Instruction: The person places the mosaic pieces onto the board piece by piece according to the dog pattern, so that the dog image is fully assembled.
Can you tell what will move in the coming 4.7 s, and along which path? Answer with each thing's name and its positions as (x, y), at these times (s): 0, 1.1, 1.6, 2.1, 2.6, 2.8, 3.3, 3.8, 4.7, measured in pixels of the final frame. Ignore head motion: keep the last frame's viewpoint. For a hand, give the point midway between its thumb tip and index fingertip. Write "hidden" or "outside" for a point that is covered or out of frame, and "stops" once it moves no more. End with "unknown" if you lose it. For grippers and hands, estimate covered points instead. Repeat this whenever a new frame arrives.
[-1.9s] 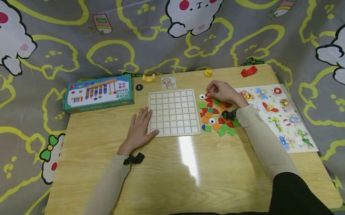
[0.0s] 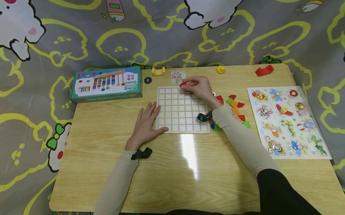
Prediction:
red quarter-circle tile: (183, 84) (167, 90) stops
orange square tile: (234, 104) (234, 104) (234, 104) (234, 104) (235, 104) (234, 103) (206, 83) (176, 86) (174, 90)
right hand: (188, 84) (172, 91) (178, 89) (237, 97) (241, 103) (240, 102) (212, 84) (183, 87) (181, 90)

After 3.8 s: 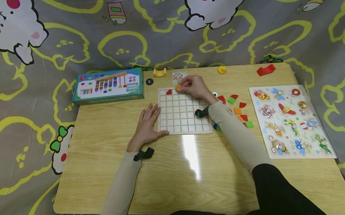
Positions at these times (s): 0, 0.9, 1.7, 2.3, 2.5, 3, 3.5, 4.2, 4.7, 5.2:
red quarter-circle tile: (234, 97) (234, 97) (234, 97) (231, 93) (223, 86) (186, 86) (181, 90) stops
right hand: (185, 88) (183, 91) (241, 94) (237, 93) (229, 87) (192, 87) (188, 92) (189, 92) (224, 91) (226, 98)

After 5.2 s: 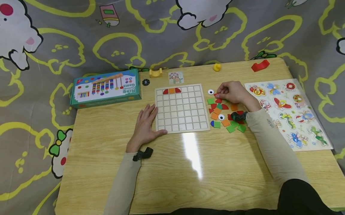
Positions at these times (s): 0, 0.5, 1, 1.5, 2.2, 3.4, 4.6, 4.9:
red quarter-circle tile: (217, 95) (215, 90) (184, 87) (160, 94) (158, 98) stops
right hand: (222, 95) (218, 89) (189, 88) (165, 95) (163, 97) (227, 105) (218, 106) (216, 98)

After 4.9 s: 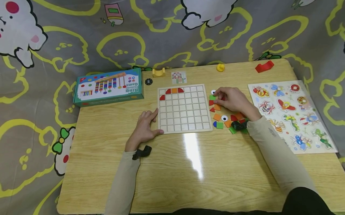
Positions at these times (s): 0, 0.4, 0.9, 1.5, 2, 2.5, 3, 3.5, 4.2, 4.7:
green square tile: (213, 97) (213, 97) (215, 90) (174, 94) (163, 102) stops
red quarter-circle tile: (222, 100) (222, 100) (222, 100) (222, 100) (222, 100) (222, 100) (222, 100) (222, 100) (223, 99) (219, 93)
right hand: (219, 99) (218, 98) (217, 90) (180, 96) (167, 103) (168, 103) (168, 103) (192, 95) (228, 99) (222, 92)

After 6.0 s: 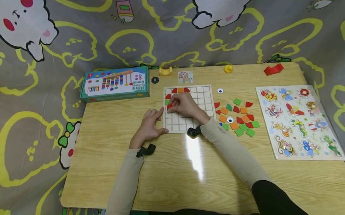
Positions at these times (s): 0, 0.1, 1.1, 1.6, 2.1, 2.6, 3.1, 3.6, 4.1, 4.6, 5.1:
round white eye tile: (220, 91) (220, 91) (220, 91) (220, 91) (218, 91) (217, 91) (194, 87) (175, 95) stops
right hand: (175, 108) (174, 108) (180, 102) (223, 89) (223, 91) (221, 92) (199, 88) (181, 96) (180, 96) (181, 95) (215, 100)

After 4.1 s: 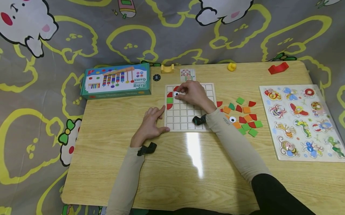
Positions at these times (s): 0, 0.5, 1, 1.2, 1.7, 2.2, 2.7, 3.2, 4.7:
round white eye tile: (233, 119) (233, 119) (233, 119) (233, 119) (232, 119) (231, 112) (211, 92) (196, 87) (190, 93)
right hand: (182, 95) (184, 93) (218, 99) (232, 109) (237, 119) (235, 111) (216, 91) (202, 86) (196, 92)

